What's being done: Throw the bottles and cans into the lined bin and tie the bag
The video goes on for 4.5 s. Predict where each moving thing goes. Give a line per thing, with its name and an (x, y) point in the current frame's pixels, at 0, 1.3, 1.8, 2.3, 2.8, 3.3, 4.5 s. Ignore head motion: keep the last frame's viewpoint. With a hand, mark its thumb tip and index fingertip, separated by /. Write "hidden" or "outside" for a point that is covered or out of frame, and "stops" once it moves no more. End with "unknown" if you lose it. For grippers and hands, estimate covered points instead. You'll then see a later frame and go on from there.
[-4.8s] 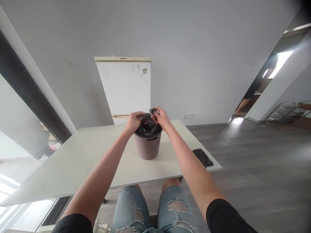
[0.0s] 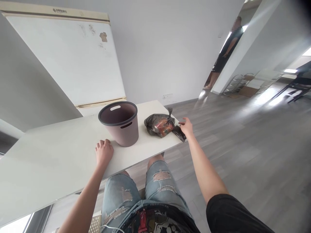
empty black bin liner: (179, 133) (154, 150) (141, 164) (145, 164) (145, 165) (146, 163) (141, 181)
left hand: (108, 146)/(109, 143) (126, 157)/(127, 152) (132, 155)/(132, 156) (136, 161)/(135, 157) (130, 159)/(129, 151) (133, 170)/(132, 175) (118, 157)/(121, 165)
right hand: (180, 125)/(180, 120) (163, 146)/(158, 146) (144, 163)/(142, 157) (154, 152)/(154, 160) (145, 164)/(145, 154) (160, 150)/(158, 150) (167, 148)/(166, 152)

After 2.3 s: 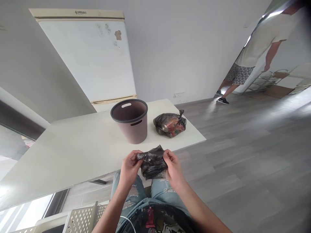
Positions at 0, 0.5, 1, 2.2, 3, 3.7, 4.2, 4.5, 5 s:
empty black bin liner: (153, 162) (152, 163) (154, 162) (148, 179) (154, 164) (159, 168) (159, 164) (158, 171) (159, 178)
left hand: (144, 159)/(143, 154) (138, 156)/(138, 148) (141, 168)/(140, 172) (127, 153)/(130, 161) (113, 152)/(115, 152) (142, 156)/(146, 157) (163, 174)/(161, 174) (140, 158)/(140, 163) (126, 169)/(131, 159)
right hand: (163, 152)/(162, 160) (153, 163)/(154, 153) (169, 150)/(167, 150) (177, 150)/(176, 153) (194, 147)/(194, 148) (157, 164)/(162, 173) (161, 154)/(164, 166) (174, 147)/(167, 154) (193, 172)/(188, 162)

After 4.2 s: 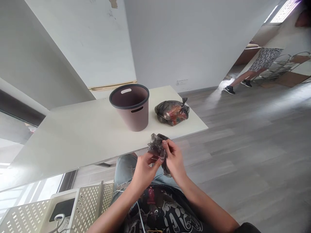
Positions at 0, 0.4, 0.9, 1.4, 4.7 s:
empty black bin liner: (160, 151) (159, 157) (160, 163) (149, 163) (134, 115)
left hand: (164, 160)/(162, 160) (141, 145)/(142, 150) (127, 155)/(132, 146) (138, 154)/(141, 149) (100, 145)/(93, 130)
right hand: (163, 141)/(165, 152) (176, 135)/(169, 142) (195, 159)/(190, 149) (155, 169)/(153, 154) (123, 103)/(123, 103)

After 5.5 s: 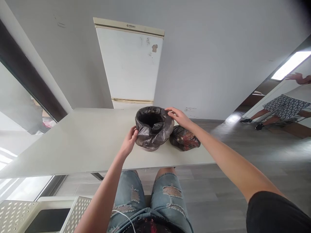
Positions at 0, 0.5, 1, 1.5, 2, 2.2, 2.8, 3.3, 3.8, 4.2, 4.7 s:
mauve plastic bin: (153, 129) (153, 129) (153, 129) (153, 129) (153, 129) (153, 129) (153, 129) (165, 119) (172, 116) stops
filled black trash bag: (185, 138) (185, 138) (185, 138) (185, 138) (185, 137) (183, 137) (183, 139) (197, 151) (197, 181) (162, 150) (135, 135)
empty black bin liner: (154, 128) (153, 128) (151, 129) (151, 122) (153, 124) (153, 124) (153, 124) (163, 117) (173, 114) stops
left hand: (137, 129)/(138, 127) (135, 130)/(140, 128) (139, 139)/(139, 131) (137, 139)/(133, 131) (140, 148)/(140, 141) (141, 151)/(143, 143) (143, 152)/(145, 143) (155, 146)/(157, 136) (164, 137)/(166, 136) (130, 142)/(133, 142) (131, 149)/(132, 143)
right hand: (168, 112)/(165, 111) (173, 125)/(169, 126) (171, 131)/(171, 119) (162, 133)/(161, 119) (197, 128)/(195, 129) (191, 137)/(190, 136) (193, 141)/(193, 140) (215, 152)/(216, 156) (225, 173)/(225, 173) (182, 145)/(182, 147) (141, 151)/(139, 150)

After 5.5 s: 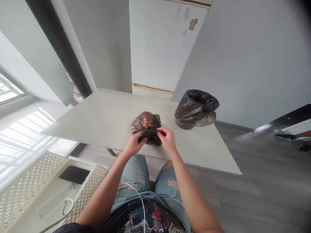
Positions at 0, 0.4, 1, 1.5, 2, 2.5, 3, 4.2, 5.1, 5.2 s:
filled black trash bag: (147, 128) (153, 129) (149, 137) (149, 132) (147, 132) (145, 128) (150, 127) (147, 129) stops
clear bottle with teal cap: hidden hidden hidden hidden hidden hidden hidden (146, 135) (103, 119) (97, 117)
left hand: (146, 138)/(146, 137) (142, 140)/(138, 142) (135, 154)/(137, 156) (129, 135)/(137, 131) (117, 141)/(129, 137) (125, 138)/(132, 119) (131, 129)/(137, 119) (148, 139)/(145, 134) unknown
right hand: (157, 132)/(156, 132) (176, 125)/(176, 127) (162, 149)/(156, 146) (163, 141)/(163, 132) (158, 146)/(154, 147) (148, 151)/(152, 139) (172, 123)/(180, 116) (162, 139)/(160, 137) stops

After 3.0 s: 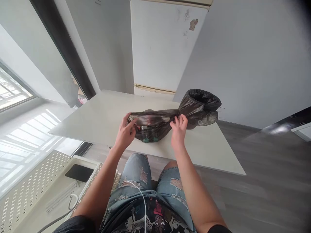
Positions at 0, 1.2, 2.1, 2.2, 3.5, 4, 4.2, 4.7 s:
filled black trash bag: (152, 126) (149, 128) (147, 129) (148, 129) (147, 130) (161, 130) (164, 131) (166, 133)
clear bottle with teal cap: hidden (148, 134) (106, 119) (100, 117) (96, 114) stops
clear bottle with teal cap: hidden (157, 134) (157, 134) (157, 134) (157, 136) (169, 135) (181, 136) (149, 132)
left hand: (133, 128)/(139, 118) (149, 138)/(147, 133) unknown
right hand: (173, 122)/(181, 115) (164, 138)/(162, 136) (165, 138)/(163, 135) (165, 138)/(163, 135) (161, 142)/(155, 138) (168, 142)/(170, 137) (186, 144)/(193, 138) (173, 148)/(174, 141)

